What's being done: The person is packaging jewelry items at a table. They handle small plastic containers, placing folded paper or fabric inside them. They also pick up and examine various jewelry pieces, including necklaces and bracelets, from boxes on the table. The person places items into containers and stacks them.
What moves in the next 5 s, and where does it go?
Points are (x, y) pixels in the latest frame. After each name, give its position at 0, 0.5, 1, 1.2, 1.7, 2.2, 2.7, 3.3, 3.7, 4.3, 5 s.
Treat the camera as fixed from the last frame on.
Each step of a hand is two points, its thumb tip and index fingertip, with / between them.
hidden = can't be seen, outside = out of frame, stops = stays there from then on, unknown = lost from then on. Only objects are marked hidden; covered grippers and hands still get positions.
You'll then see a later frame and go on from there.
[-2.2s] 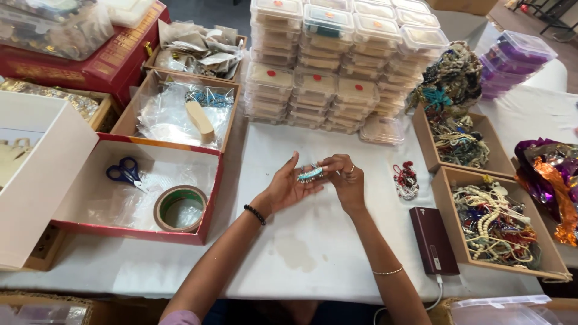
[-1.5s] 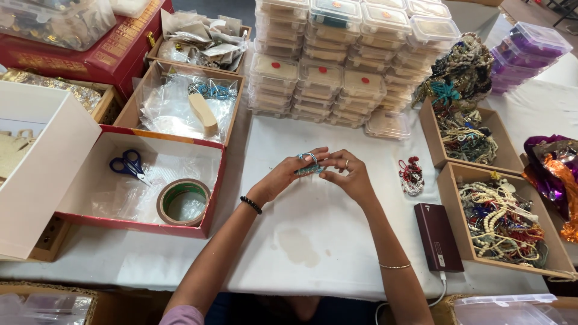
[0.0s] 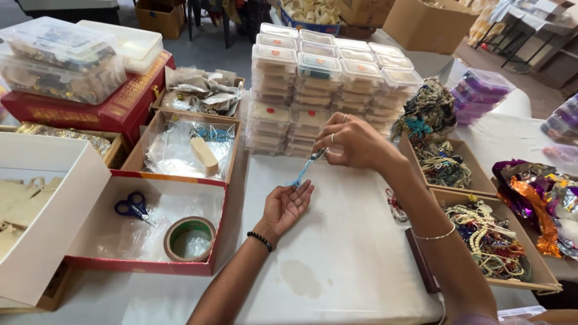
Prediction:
blue beaded thread bracelet: (310, 163) (309, 150) (290, 198) (288, 200) (283, 187) (282, 194) (280, 195) stops
left hand: (290, 187)/(300, 183) (287, 192)/(298, 176) (286, 183)/(303, 176) (285, 182)/(299, 181) (279, 182)/(294, 172) (274, 181)/(288, 167) (274, 181)/(289, 168) (265, 179)/(286, 173) (266, 180)/(287, 176) (260, 181)/(288, 172) (260, 179)/(288, 168)
right hand: (329, 155)/(316, 150) (330, 131)/(314, 127) (307, 180)/(295, 177) (300, 189)/(288, 185) (292, 172)/(287, 161) (292, 178)/(285, 175) (283, 189)/(283, 179) (288, 177)/(276, 175) (283, 185)/(277, 176) (285, 190)/(274, 176) (281, 187)/(281, 182)

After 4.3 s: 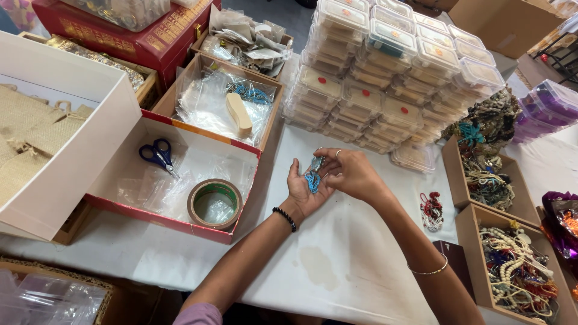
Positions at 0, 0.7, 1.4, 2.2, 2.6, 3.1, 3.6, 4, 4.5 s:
left hand: (295, 158)/(326, 155) (296, 155)/(328, 151) (296, 155)/(328, 148) (295, 155)/(326, 148) (295, 154)/(326, 145) (302, 157)/(326, 146) (306, 155)/(334, 149) (309, 157)/(335, 153) (316, 157)/(340, 150)
right hand: (326, 175)/(317, 157) (320, 170)/(320, 165) (319, 185)/(326, 175) (321, 179)/(320, 171) (316, 186)/(314, 177) (311, 182)/(315, 177) (303, 198)/(306, 173) (310, 197)/(312, 170) (363, 191)/(356, 160)

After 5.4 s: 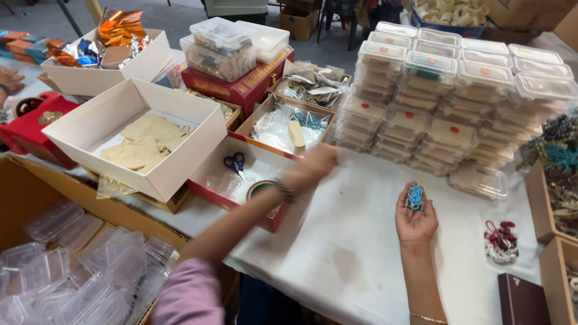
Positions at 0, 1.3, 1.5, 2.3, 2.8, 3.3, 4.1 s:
blue beaded thread bracelet: (415, 198) (396, 201) (396, 204) (394, 209) (381, 215) (388, 213) (377, 214)
small clear plastic bag: hidden hidden hidden (357, 195) (378, 195) (391, 187) (383, 210)
left hand: (339, 165)/(337, 163) (278, 163)/(280, 154) (348, 196)/(351, 194) (346, 204)/(345, 203) (373, 204)/(368, 200) (386, 204)/(383, 202) (371, 223)/(400, 200)
right hand: (431, 200)/(421, 185) (407, 196)/(398, 189) (409, 198)/(394, 192) (403, 200)/(391, 195) (383, 204)/(383, 199) (392, 202)/(389, 201) (385, 200)/(377, 197)

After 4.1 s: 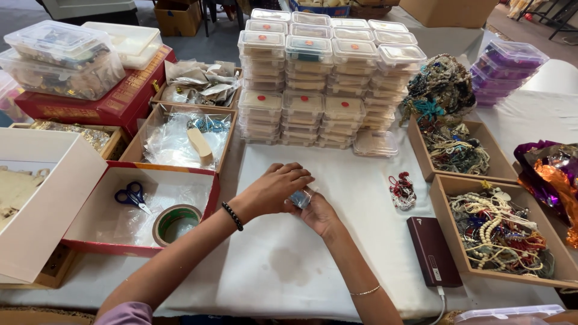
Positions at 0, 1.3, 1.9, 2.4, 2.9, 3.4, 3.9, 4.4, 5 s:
blue beaded thread bracelet: (300, 198) (287, 196) (290, 176) (285, 169) (280, 166) (271, 166) (270, 169) (255, 159) (273, 166)
small clear plastic bag: (303, 193) (262, 171) (265, 172) (265, 170) (266, 166) (270, 166) (271, 168) (256, 157) (273, 166)
left hand: (294, 210)/(312, 179) (264, 183)/(267, 162) (265, 184)/(266, 165) (266, 183)/(267, 162) (268, 181)/(266, 161) (270, 178)/(267, 160) (270, 178)/(270, 160) (253, 135)/(271, 142) (269, 150)/(280, 151)
right hand: (303, 183)/(295, 183) (288, 182)/(279, 186) (289, 171)/(284, 171) (289, 164)/(285, 164) (283, 160)/(284, 157) (282, 160)/(282, 161) (277, 166)/(281, 159) (275, 154)/(277, 147) (285, 158)/(283, 158)

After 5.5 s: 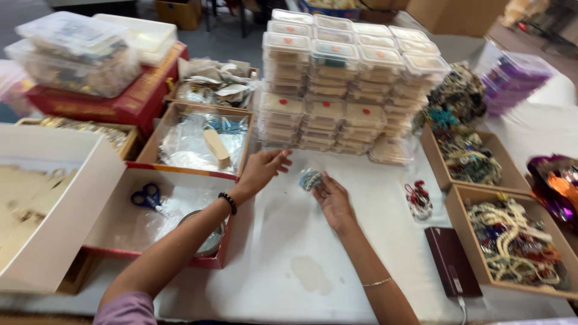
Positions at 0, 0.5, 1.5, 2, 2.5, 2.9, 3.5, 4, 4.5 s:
blue beaded thread bracelet: (311, 181) (313, 181) (330, 176) (365, 173) (337, 216) (330, 204) hidden hidden hidden
small clear plastic bag: (311, 180) (313, 180) (330, 175) (366, 171) (337, 216) (330, 203) (327, 202) hidden hidden
beige drawstring pouch: hidden hidden (86, 92) (325, 192) (327, 197) (312, 196) (306, 192) (302, 193) (300, 191)
left hand: (284, 153)/(291, 154) (40, 142)/(6, 129) (90, 108)/(55, 96) (325, 215)/(323, 207) (321, 211)/(316, 206) (325, 213)/(321, 209) (319, 213)/(316, 210) (316, 214)/(314, 210) (318, 215)/(317, 213)
right hand: (325, 175)/(321, 178) (332, 180)/(327, 182) (341, 180)/(334, 177) (380, 174)/(375, 171) (348, 210)/(347, 208) (337, 200)/(340, 203) (327, 201)/(331, 205) (329, 208)/(324, 204) (329, 211)/(321, 205)

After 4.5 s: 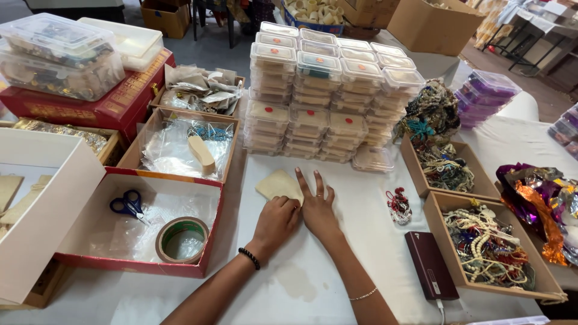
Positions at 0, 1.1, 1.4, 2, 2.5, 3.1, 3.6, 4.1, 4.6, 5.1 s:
beige drawstring pouch: (281, 188) (304, 209) (303, 214) (303, 209) (300, 207) (296, 210) (295, 210) (299, 208) (295, 208) (306, 205)
left hand: (298, 209)/(297, 207) (301, 207)/(302, 203) (299, 210)/(301, 206) (285, 200)/(299, 197) (293, 209)/(288, 195) (287, 210)/(283, 200) (290, 201)/(291, 195) (287, 203)/(292, 196) (281, 193)/(281, 184) (308, 214)/(299, 204)
right hand: (310, 207)/(302, 202) (310, 210)/(307, 203) (311, 214)/(308, 205) (324, 211)/(309, 204) (326, 205)/(319, 199) (301, 211)/(295, 204) (301, 209)/(296, 198) (303, 202)/(301, 190) (311, 205)/(300, 197) (320, 211)/(303, 183)

